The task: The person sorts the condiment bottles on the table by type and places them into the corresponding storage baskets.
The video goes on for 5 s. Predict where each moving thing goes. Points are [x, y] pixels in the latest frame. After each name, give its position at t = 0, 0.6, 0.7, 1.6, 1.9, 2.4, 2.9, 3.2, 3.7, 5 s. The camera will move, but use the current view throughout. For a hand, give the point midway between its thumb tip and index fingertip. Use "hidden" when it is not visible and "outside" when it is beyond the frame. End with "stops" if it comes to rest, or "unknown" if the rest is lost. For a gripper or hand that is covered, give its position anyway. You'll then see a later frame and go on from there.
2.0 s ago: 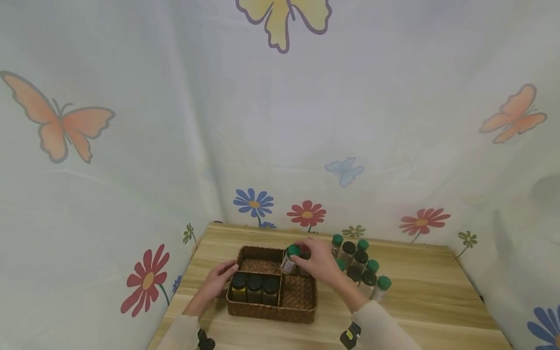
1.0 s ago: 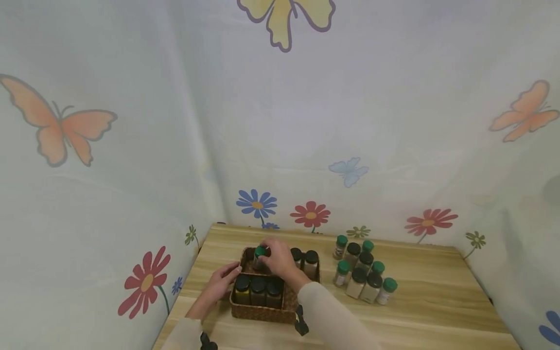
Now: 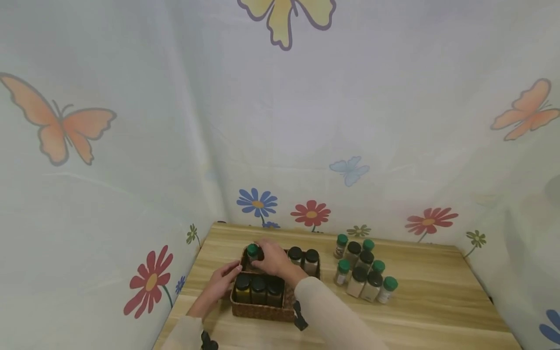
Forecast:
green-capped spice bottle: [342, 272] hidden hidden [342, 272] [342, 273] [342, 273] [342, 273] [341, 273] [325, 257] [270, 255]
right hand: [248, 249] [281, 250] [291, 251] [335, 263] [335, 263] [335, 264] [334, 265] [333, 262] [317, 247] [265, 247]

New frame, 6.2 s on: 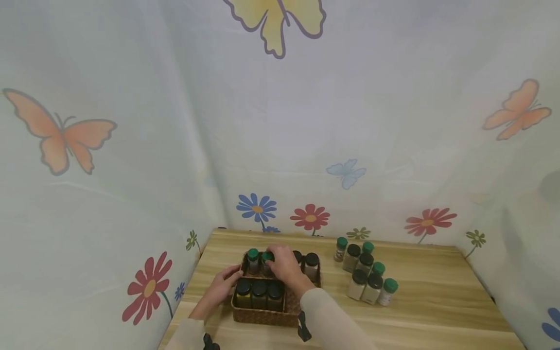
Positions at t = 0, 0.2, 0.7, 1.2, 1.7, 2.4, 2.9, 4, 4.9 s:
black-lidded jar of pale seasoning: [357, 285] [357, 285] [357, 285] [357, 285] [357, 285] [356, 284] [353, 282] [299, 279] [294, 281]
right hand: [260, 255] [260, 255] [274, 251] [322, 255] [346, 270] [350, 274] [345, 271] [291, 269] [287, 271]

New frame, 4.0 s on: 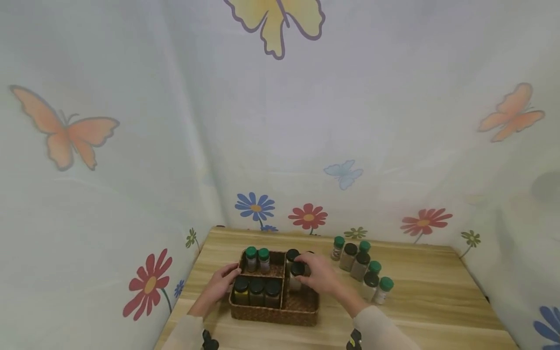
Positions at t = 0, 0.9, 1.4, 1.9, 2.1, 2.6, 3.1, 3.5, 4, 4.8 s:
right hand: [289, 267] [285, 268] [285, 269] [285, 270] [284, 269] [307, 271] [351, 266] [362, 274] stops

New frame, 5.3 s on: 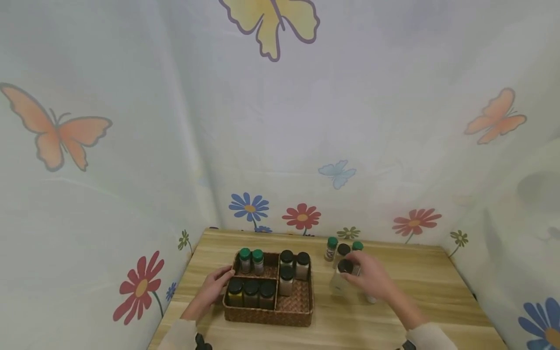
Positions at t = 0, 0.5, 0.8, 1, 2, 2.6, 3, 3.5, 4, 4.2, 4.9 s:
black-lidded jar of pale seasoning: [341, 275] [315, 269] [306, 274] [305, 277] [303, 282] stops
right hand: [335, 265] [309, 260] [300, 264] [299, 267] [298, 271] [298, 272] [298, 271] [298, 272] [298, 272] [297, 271] [332, 262]

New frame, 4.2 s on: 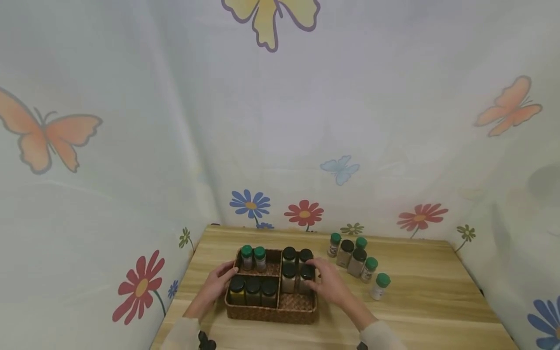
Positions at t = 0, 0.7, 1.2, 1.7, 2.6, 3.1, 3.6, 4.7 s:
green-capped spice bottle: [380, 287] [380, 287] [380, 287] [380, 287] [380, 287] [378, 288] [359, 280] [286, 257]
right hand: [299, 269] [335, 260] [370, 268] [372, 276] [373, 278] [371, 278] [351, 271] [281, 248]

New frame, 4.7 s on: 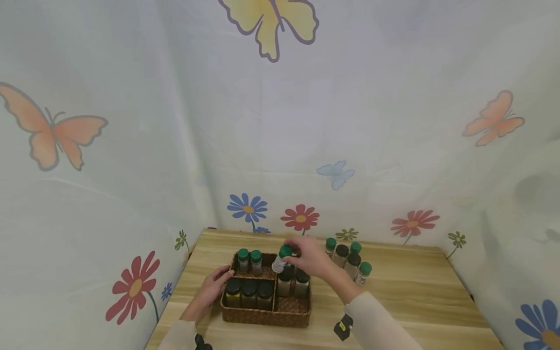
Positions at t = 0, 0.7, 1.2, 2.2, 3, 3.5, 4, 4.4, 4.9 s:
green-capped spice bottle: [282, 260] [272, 256] [271, 259] [270, 264] stops
right hand: [277, 251] [266, 248] [264, 251] [266, 254] [340, 251] [357, 264] stops

